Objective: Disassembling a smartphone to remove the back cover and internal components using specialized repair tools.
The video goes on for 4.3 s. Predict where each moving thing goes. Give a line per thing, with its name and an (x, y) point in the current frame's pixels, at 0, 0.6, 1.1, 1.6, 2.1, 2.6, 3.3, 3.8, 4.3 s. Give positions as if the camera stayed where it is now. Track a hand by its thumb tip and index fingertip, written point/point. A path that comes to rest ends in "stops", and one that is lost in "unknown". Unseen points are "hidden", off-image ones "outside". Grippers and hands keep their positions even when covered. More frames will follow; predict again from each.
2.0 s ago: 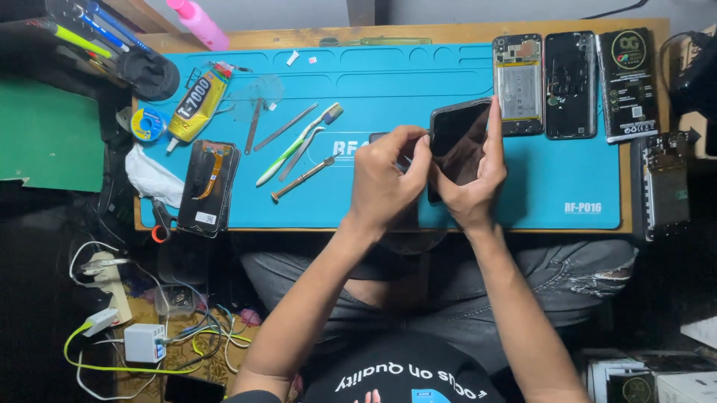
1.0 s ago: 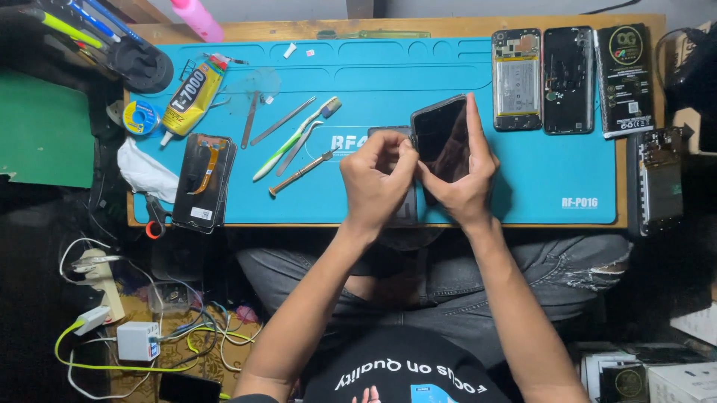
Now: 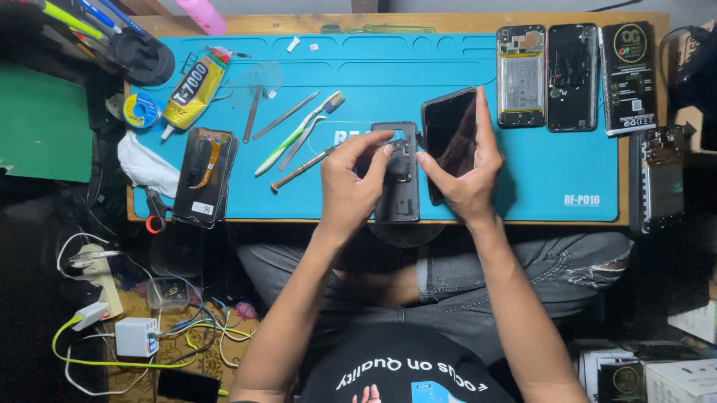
smartphone with exposed back: (453, 141) (489, 154) (449, 186) (445, 193) (442, 194) (437, 195) (431, 213) (428, 227) (434, 210)
left hand: (386, 149)/(393, 130) (391, 188)/(394, 179) (405, 189)/(409, 179) (419, 183)/(420, 175) (427, 189)/(427, 176) (450, 232)/(439, 214) (416, 247)/(428, 225) (410, 208)/(412, 194) (420, 193)/(420, 178)
right hand: (412, 153)/(477, 91) (525, 141)/(473, 117) (488, 169)/(427, 141) (487, 180)/(454, 169) (486, 184)/(453, 174) (474, 167)/(416, 159) (439, 229)/(412, 174) (422, 277)/(415, 208) (420, 254)/(421, 189)

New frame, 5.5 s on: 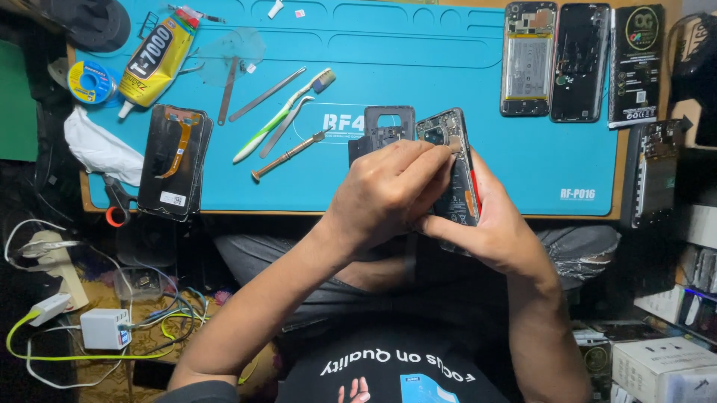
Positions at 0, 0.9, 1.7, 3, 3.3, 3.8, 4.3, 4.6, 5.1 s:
smartphone with exposed back: (449, 180) (448, 180) (442, 184) (441, 188) (440, 187) (437, 188) (432, 192) stops
left hand: (443, 168)/(449, 148) (438, 170)/(441, 150) (437, 173)/(444, 162) (434, 177)/(438, 171) (433, 175)/(439, 167) (433, 177)/(436, 170) (431, 182)/(429, 169) stops
right hand: (425, 226)/(428, 153) (424, 226)/(429, 157) (423, 239)/(423, 164) (419, 242)/(418, 170) (420, 243)/(419, 172) (417, 244)/(419, 160) (411, 250)/(419, 154) (408, 250)/(418, 150) (407, 251)/(419, 149)

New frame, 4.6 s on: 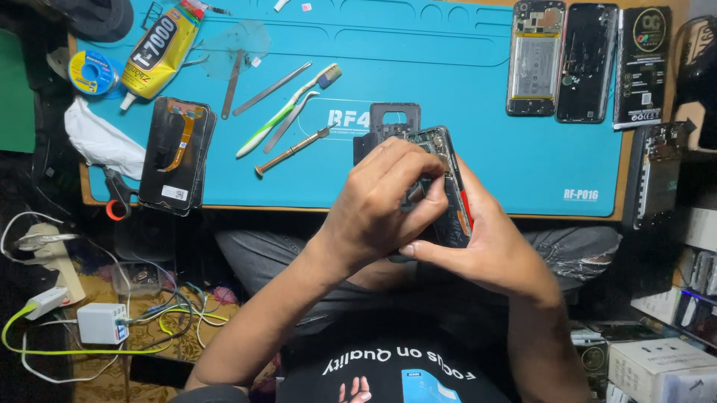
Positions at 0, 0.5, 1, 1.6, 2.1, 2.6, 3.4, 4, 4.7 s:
right hand: (412, 252)/(424, 151) (411, 254)/(425, 150) (410, 257)/(423, 153) (413, 256)/(419, 172) (411, 256)/(417, 161) stops

